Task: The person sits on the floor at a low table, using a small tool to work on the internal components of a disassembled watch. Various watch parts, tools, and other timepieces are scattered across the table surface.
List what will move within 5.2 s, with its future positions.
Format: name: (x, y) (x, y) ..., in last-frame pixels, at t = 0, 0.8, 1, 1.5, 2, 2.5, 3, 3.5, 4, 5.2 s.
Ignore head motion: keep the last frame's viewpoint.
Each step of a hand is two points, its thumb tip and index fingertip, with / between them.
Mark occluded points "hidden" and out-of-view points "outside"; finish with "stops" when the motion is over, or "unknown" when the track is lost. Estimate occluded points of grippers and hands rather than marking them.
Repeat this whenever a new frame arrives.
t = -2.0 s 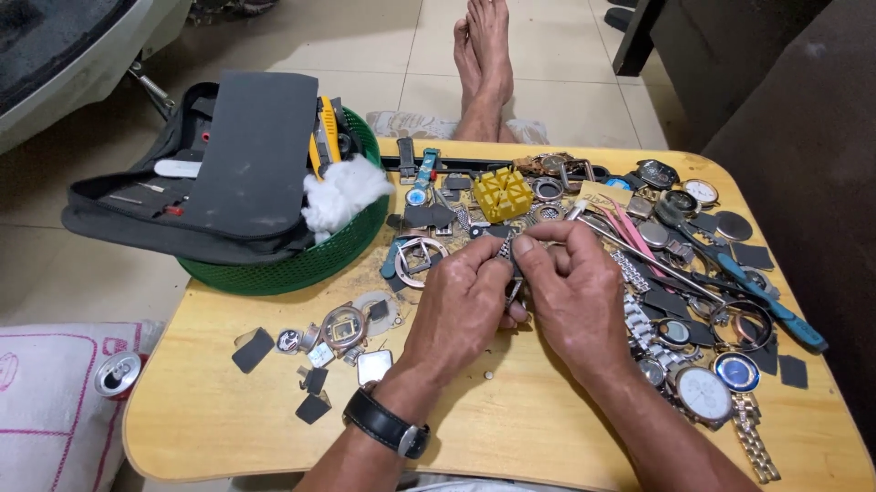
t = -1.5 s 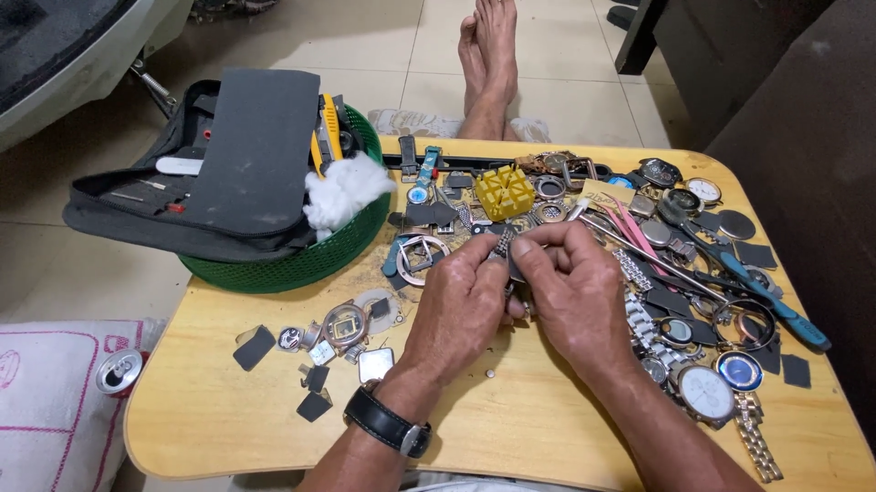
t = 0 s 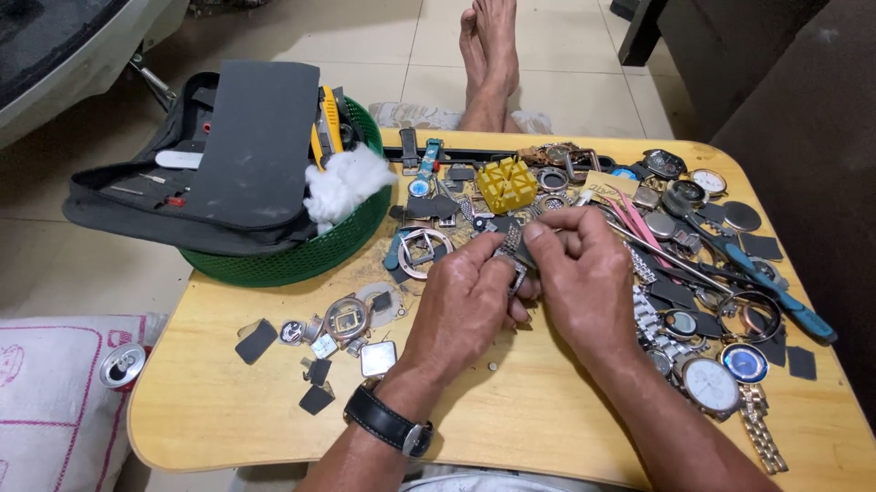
small dark sandpaper piece: (527, 249) (530, 247) (529, 252) (519, 260) (518, 259) (527, 249) (522, 248) (516, 264) (518, 264) (522, 254)
left hand: (499, 261)/(526, 255) (514, 266)/(526, 259) (506, 264)/(526, 257) (492, 245)/(516, 249) (495, 246)/(519, 249) (501, 254)/(524, 255) stops
right hand: (535, 230)/(541, 224) (540, 229)/(543, 223) (542, 233)/(543, 227) (524, 239)/(526, 230) (525, 240)/(535, 224) (534, 232)/(537, 226) (530, 232)/(521, 222) (520, 237)/(515, 231) (518, 237)/(515, 232) (523, 236)/(523, 231)

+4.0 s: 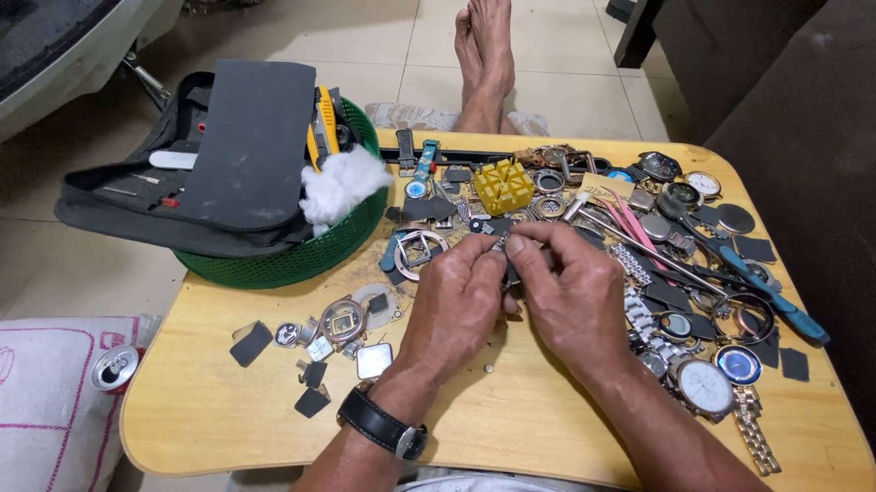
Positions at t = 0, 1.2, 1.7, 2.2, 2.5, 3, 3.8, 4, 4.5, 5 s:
small dark sandpaper piece: (512, 267) (516, 256) (524, 247) (523, 248) (518, 251) (515, 255) (531, 246) (526, 247) (520, 250) (515, 255)
right hand: (511, 239)/(509, 234) (516, 238)/(516, 233) (530, 232)/(531, 226) (530, 229)/(530, 226) (522, 229)/(521, 228) (522, 232)/(521, 231) (544, 228)/(540, 224) (533, 227)/(536, 218) (527, 234)/(526, 231) (522, 235)/(521, 233)

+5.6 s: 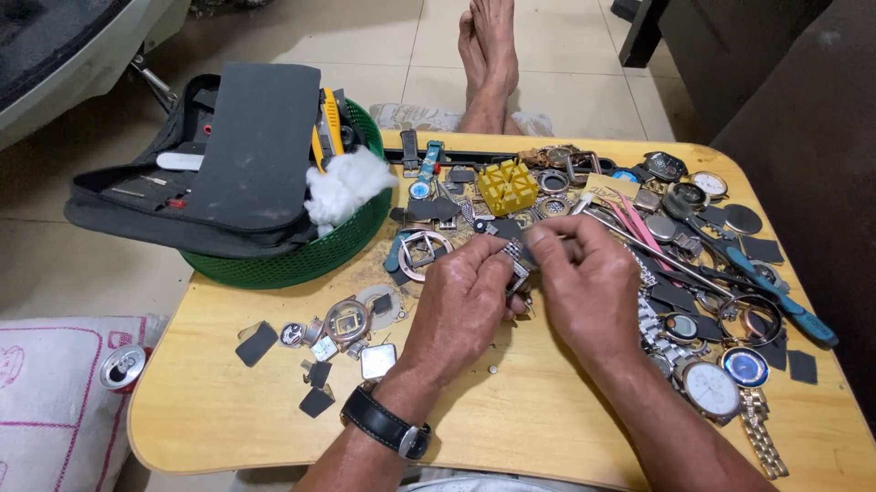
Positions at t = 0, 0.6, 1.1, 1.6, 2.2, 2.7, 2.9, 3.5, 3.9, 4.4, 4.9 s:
small dark sandpaper piece: (528, 249) (527, 250) (528, 243) (529, 246) (548, 242) (542, 242) (549, 236) (541, 246) (537, 242) (533, 244) (526, 252)
right hand: (536, 234)/(535, 232) (535, 232)/(534, 229) (536, 230)/(541, 214) (539, 232)/(542, 222) (531, 238)/(545, 232) (533, 241)/(546, 222) (542, 237)/(552, 217) (533, 245)/(545, 223) (525, 243)/(539, 225) stops

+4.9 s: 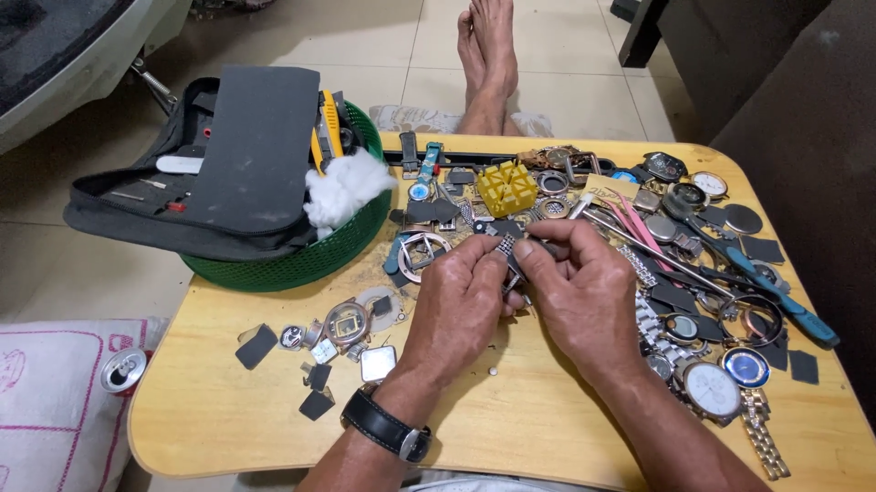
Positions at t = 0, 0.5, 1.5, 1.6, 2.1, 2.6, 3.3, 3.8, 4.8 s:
small dark sandpaper piece: (523, 254) (523, 253) (528, 247) (536, 239) (523, 256) (526, 250) (529, 249) (525, 252) (512, 267)
right hand: (522, 247)/(531, 231) (525, 246)/(532, 229) (526, 243)/(538, 229) (531, 239)/(541, 227) (526, 247)/(538, 231) (528, 241)/(540, 225) (518, 247)/(527, 226) (515, 253)/(516, 232) (516, 257)/(519, 244)

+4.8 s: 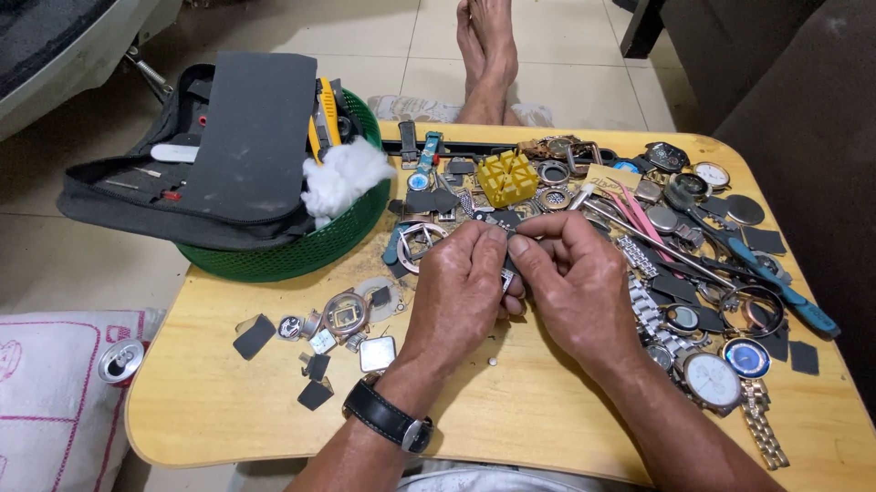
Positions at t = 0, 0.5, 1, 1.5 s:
right hand: (516, 245)/(519, 232) (516, 244)/(515, 234) (519, 244)/(524, 230) (527, 235)/(536, 205)

